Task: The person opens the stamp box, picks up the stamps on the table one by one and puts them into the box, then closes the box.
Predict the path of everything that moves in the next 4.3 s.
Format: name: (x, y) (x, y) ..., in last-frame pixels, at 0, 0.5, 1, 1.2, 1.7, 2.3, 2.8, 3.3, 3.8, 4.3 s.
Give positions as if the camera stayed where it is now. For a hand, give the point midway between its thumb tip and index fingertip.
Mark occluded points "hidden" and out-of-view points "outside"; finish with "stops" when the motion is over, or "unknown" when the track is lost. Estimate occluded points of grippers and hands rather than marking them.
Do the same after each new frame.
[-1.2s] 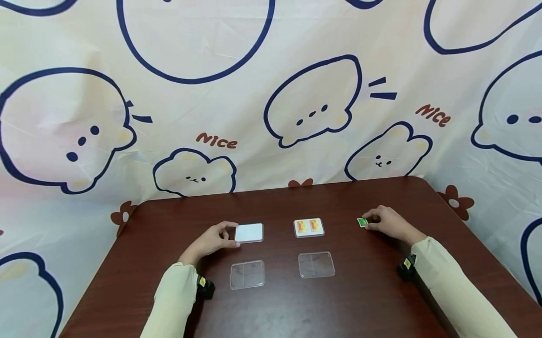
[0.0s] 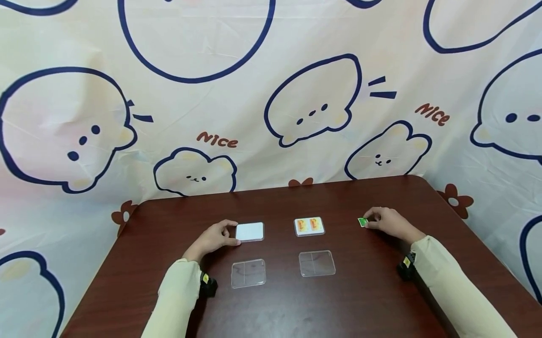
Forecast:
small green stamp: (362, 222) (361, 222) (354, 218) (344, 215) (317, 213) (290, 216) (272, 223) (259, 228) (249, 229) (244, 231)
right hand: (359, 222) (357, 222) (351, 218) (341, 216) (315, 214) (287, 218) (269, 223) (255, 229) (245, 230) (241, 232)

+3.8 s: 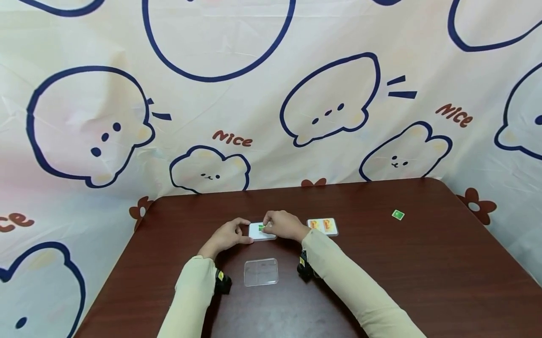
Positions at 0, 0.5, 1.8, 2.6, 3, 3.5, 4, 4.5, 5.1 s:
right hand: (258, 228) (253, 230) (270, 221) (317, 204) (339, 206) (369, 207) (388, 210) (391, 212) (391, 213)

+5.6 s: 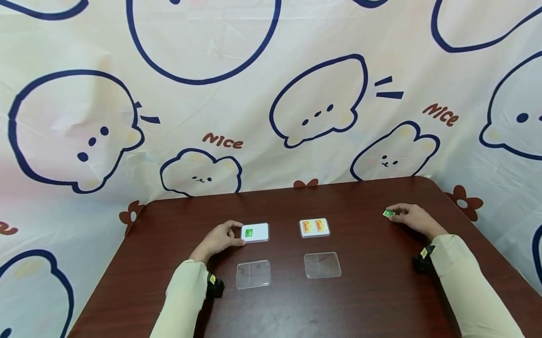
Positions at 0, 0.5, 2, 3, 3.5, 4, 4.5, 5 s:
small green stamp: (389, 214) (387, 214) (338, 204) (296, 213) (278, 224) (271, 225) (265, 226) (262, 228)
right hand: (382, 214) (380, 214) (334, 206) (291, 214) (273, 225) (264, 226) (258, 227) (256, 230)

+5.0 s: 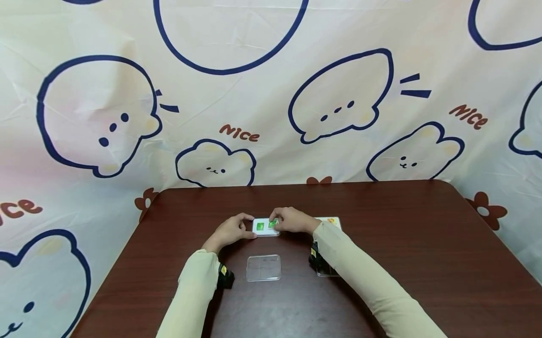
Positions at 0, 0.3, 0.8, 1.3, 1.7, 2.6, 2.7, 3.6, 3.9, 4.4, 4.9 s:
clear plastic lid: (263, 268) (263, 268) (263, 268) (263, 268) (263, 268) (263, 268) (264, 268) (263, 267) (266, 264) (270, 238) (269, 228)
right hand: (268, 225) (268, 226) (267, 226) (267, 224) (268, 233) (271, 267) (271, 267) (269, 264) (271, 260) (276, 237) (274, 227)

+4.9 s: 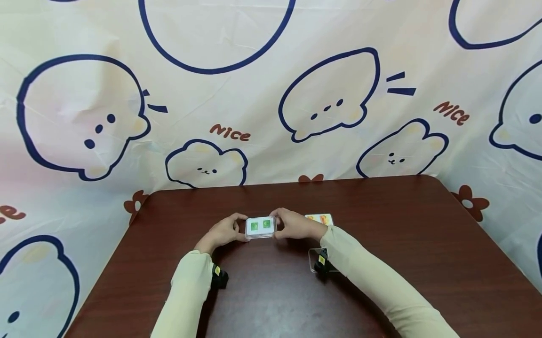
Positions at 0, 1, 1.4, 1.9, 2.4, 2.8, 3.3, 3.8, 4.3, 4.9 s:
left hand: (244, 229) (243, 229) (244, 228) (244, 228) (243, 229) (243, 228) (243, 228) (242, 218) (272, 211) (298, 211)
right hand: (267, 226) (265, 224) (264, 224) (264, 224) (264, 224) (263, 225) (264, 222) (275, 219) (309, 245) (331, 256)

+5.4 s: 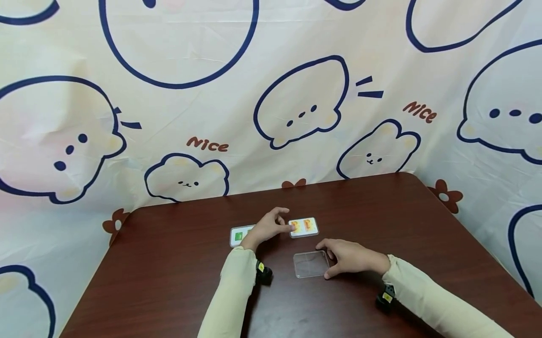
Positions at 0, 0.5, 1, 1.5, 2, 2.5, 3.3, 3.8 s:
clear plastic lid: (312, 264) (313, 264) (313, 258) (306, 231) (305, 225) stops
right hand: (314, 262) (317, 262) (317, 256) (311, 231) (309, 224) stops

